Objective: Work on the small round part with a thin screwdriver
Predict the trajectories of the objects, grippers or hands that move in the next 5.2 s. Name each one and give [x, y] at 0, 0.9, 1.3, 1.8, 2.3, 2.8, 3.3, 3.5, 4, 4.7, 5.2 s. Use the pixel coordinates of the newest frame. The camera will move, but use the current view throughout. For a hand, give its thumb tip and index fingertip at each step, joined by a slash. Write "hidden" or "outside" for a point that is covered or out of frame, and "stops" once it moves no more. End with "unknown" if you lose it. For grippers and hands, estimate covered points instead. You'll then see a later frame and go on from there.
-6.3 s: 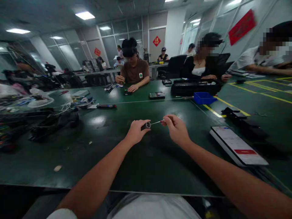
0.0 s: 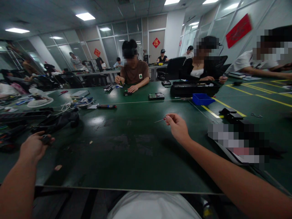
thin screwdriver: [163, 120] [163, 120] [162, 120] [162, 120] [161, 126] [159, 123] [158, 122] [158, 122] [160, 121] [158, 125] [159, 122]
black cylindrical housing: [45, 140] [46, 141] [60, 135] [78, 129] [129, 118] [143, 125] [144, 126] stops
right hand: [166, 116]/[165, 117] [166, 116]/[165, 117] [165, 116]/[165, 117] [165, 117]/[164, 118] [162, 119]/[164, 124] [164, 118]/[163, 118] [162, 120]/[160, 119] [162, 119]/[161, 121] [163, 117]/[162, 122] [161, 121]/[159, 122] [164, 117]/[162, 120]

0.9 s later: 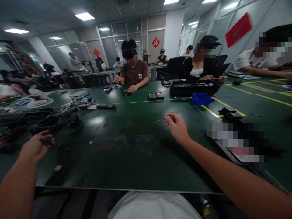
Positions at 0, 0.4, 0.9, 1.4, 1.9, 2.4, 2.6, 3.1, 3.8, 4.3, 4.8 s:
thin screwdriver: [162, 120] [162, 120] [162, 120] [161, 126] [159, 123] [158, 122] [158, 122] [160, 121] [158, 125] [159, 122] [161, 122]
black cylindrical housing: [47, 141] [61, 136] [78, 129] [129, 118] [143, 125] [144, 126] [144, 126] [145, 126] stops
right hand: [166, 116]/[165, 116] [165, 116]/[165, 117] [165, 117]/[164, 118] [162, 119]/[164, 123] [164, 118]/[162, 118] [162, 120]/[160, 119] [162, 119]/[161, 121] [163, 117]/[162, 122] [161, 121]/[159, 121] [163, 117]/[162, 119] [167, 114]/[165, 118]

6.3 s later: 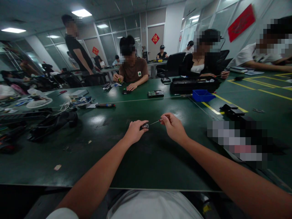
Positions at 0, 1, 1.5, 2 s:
black cylindrical housing: [144, 127] [142, 123] [150, 128] [136, 121]
left hand: [147, 129]/[148, 122] [145, 126]/[145, 120] [154, 130]/[153, 126] [141, 123]/[141, 121]

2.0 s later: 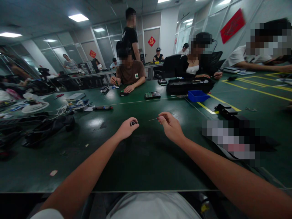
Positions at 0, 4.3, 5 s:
black cylindrical housing: [133, 123] [39, 137] [141, 118]
left hand: [138, 125]/[138, 123] [52, 137]/[45, 133] [146, 124]/[146, 116]

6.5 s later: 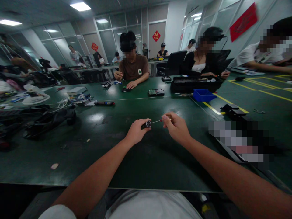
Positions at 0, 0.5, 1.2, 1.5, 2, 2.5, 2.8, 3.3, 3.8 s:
black cylindrical housing: [146, 125] [145, 123] [146, 125] [146, 124] [145, 124] [145, 125] [145, 124] [142, 121] [142, 127]
small round metal insert: [149, 123] [148, 122] [149, 123] [148, 123] [148, 123] [148, 124] [148, 124] [147, 130] [147, 130]
left hand: [149, 129]/[152, 120] [149, 127]/[150, 119] [149, 127]/[152, 119] [149, 127]/[150, 119] [149, 128]/[150, 119] [148, 128]/[150, 120] [148, 128]/[150, 120] [145, 124]/[145, 117] [146, 127]/[148, 125]

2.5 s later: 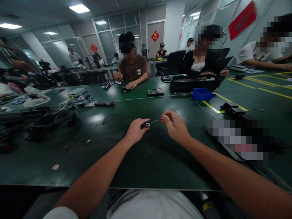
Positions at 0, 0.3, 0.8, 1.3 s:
small round metal insert: [148, 124] [147, 124] [147, 130] [147, 130]

